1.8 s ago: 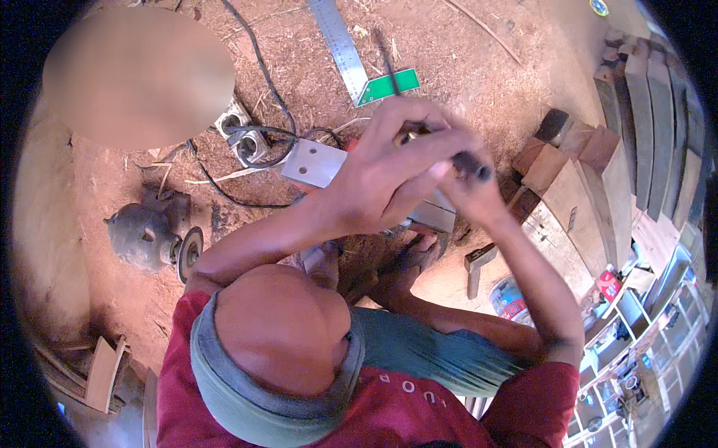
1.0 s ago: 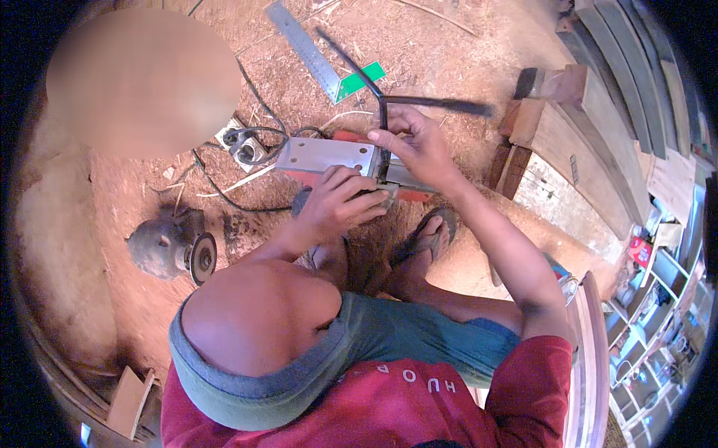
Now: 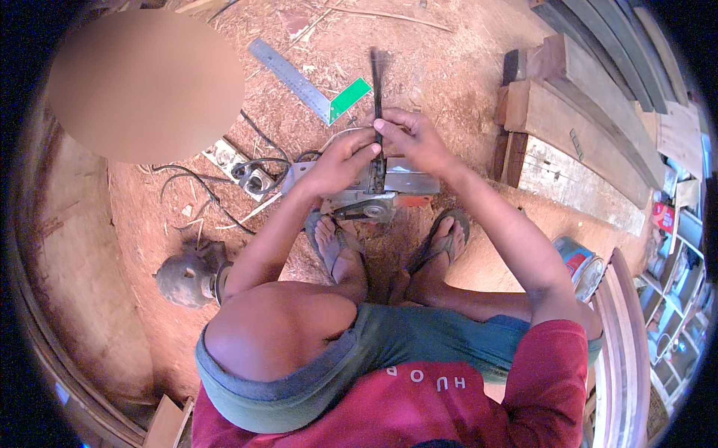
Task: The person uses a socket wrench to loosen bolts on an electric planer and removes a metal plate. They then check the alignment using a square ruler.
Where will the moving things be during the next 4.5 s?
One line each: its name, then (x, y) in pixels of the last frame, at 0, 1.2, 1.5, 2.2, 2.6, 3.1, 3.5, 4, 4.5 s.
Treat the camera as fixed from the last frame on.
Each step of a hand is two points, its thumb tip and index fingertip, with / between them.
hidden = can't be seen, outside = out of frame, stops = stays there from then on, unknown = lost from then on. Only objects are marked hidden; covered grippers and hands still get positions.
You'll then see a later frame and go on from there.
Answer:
black Y-shaped socket wrench: (378, 99) (376, 101) (380, 102) (378, 101) (380, 97) (380, 96) (391, 93) (425, 57) (420, 66)
left hand: (380, 149)/(386, 139) (379, 144)/(387, 140) (384, 141)/(388, 133) (382, 148)/(382, 146) (387, 152)/(391, 143) (389, 155)/(388, 142) (390, 171)/(379, 154) (385, 174)/(383, 167) (377, 178)/(375, 171)
right hand: (375, 125)/(370, 128) (381, 125)/(365, 130) (382, 125)/(368, 125) (381, 126)/(366, 129) (383, 127)/(368, 132) (385, 129)/(369, 130) (385, 130)/(375, 127) (423, 78)/(418, 80) (419, 86)/(419, 85)

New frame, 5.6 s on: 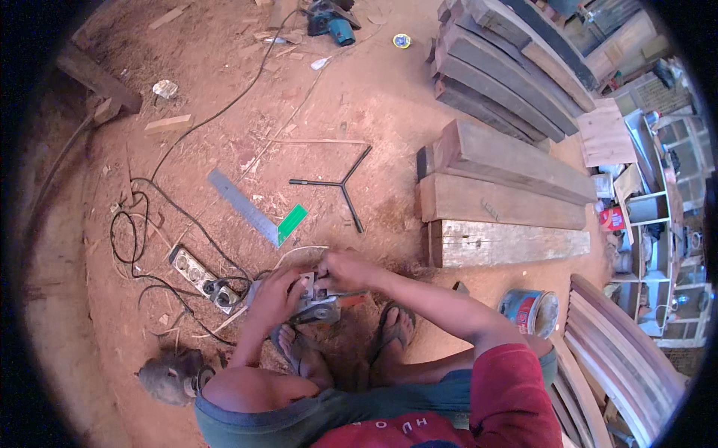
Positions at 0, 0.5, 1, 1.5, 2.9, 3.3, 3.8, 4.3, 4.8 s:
small perforated metal plate: (322, 287) (322, 287) (322, 287) (322, 287) (347, 212) (300, 249) (304, 270) (309, 237) (294, 247)
left hand: (307, 283)/(299, 280) (326, 316)/(315, 304) (330, 321)/(327, 303) (328, 324)/(327, 308) (329, 311)/(312, 304) (293, 250)/(294, 244) (298, 260)/(298, 257) (306, 274)/(298, 260) (281, 235)/(289, 238)
right hand: (321, 285)/(321, 276) (324, 287)/(321, 285) (387, 213)/(385, 208) (470, 240)/(470, 234) (352, 210)/(345, 208) (311, 269)/(299, 249) (308, 234)/(303, 256) (316, 246)/(308, 234) (335, 255)/(307, 230)

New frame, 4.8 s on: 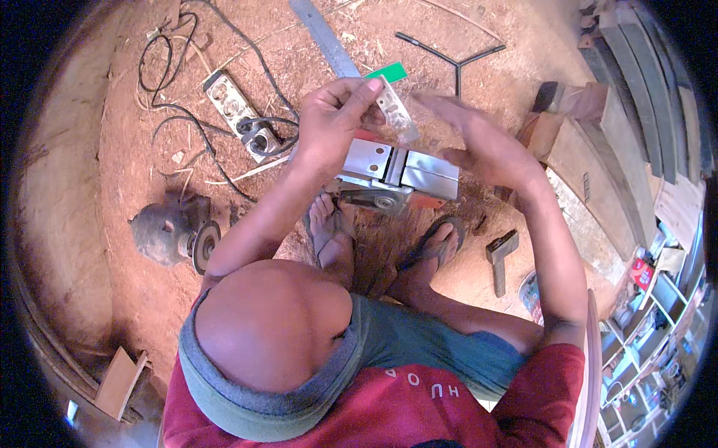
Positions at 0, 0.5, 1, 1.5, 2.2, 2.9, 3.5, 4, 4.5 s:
small perforated metal plate: (394, 109) (427, 116) (413, 137) (412, 156) (407, 154) stops
left hand: (380, 86)/(386, 94) (390, 186)/(389, 162) (395, 213)/(375, 199) (394, 208)/(361, 200) (396, 212)/(385, 184) (396, 212)/(389, 184) stops
right hand: (437, 142)/(416, 95) (435, 128)/(431, 115) (432, 143)/(417, 132) (418, 174)/(403, 165) (416, 182)/(397, 172) (422, 154)/(408, 147) (410, 160)/(403, 151) (406, 155)/(406, 147) (411, 163)/(404, 154)

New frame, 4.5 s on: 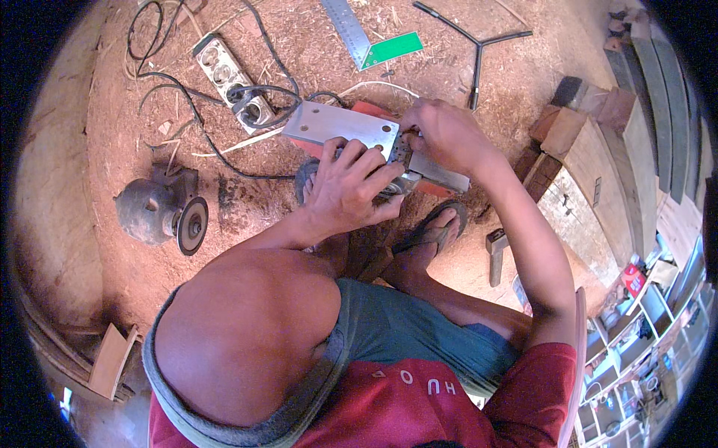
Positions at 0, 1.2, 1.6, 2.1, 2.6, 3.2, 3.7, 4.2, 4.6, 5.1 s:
left hand: (395, 200)/(398, 169) (397, 194)/(375, 178) (398, 196)/(390, 174) (397, 195)/(391, 175) (394, 196)/(386, 177) (386, 194)/(381, 174) (389, 199)/(390, 178) (389, 198)/(392, 180) (394, 200)/(386, 178) (395, 198)/(387, 177)
right hand: (417, 143)/(411, 133) (417, 138)/(407, 135) (419, 141)/(402, 138) (421, 147)/(404, 140) (410, 158)/(398, 155) (399, 167)/(386, 160) (408, 170)/(392, 156) (405, 163)/(400, 157) (416, 162)/(399, 158) (416, 169)/(396, 158)

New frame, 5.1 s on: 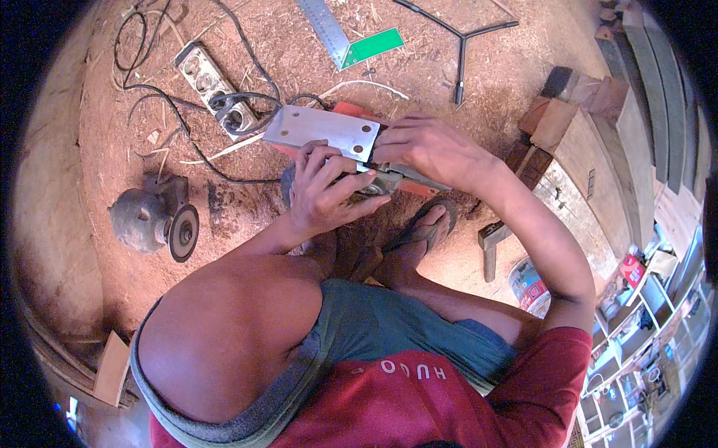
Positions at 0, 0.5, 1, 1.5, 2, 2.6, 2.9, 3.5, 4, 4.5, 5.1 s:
small perforated metal plate: hidden hidden hidden (389, 126) (389, 126) (393, 90) (394, 76) hidden hidden hidden hidden
steel square ruler with green handle: (333, 40) (333, 40) (333, 40) (333, 40) (333, 40) (333, 40) (333, 40) (339, 36) (524, 87) (412, 125) (406, 124)
left hand: (380, 199)/(369, 178) (376, 198)/(374, 177) (373, 198)/(378, 179) (379, 200)/(371, 176) (378, 200)/(374, 177) (375, 199)/(380, 180) (376, 201)/(370, 177) (370, 201)/(367, 178) (366, 196)/(354, 173) (372, 200)/(367, 176) (375, 201)/(372, 178)
right hand: (399, 168)/(379, 158) (393, 159)/(384, 149) (391, 158)/(384, 152) (395, 131)/(389, 127) (396, 131)/(390, 126) (392, 132)/(393, 126) (389, 84)/(398, 72) (371, 29)/(383, 17) (600, 64)/(583, 55) (488, 84)/(476, 85) (481, 84)/(469, 85)

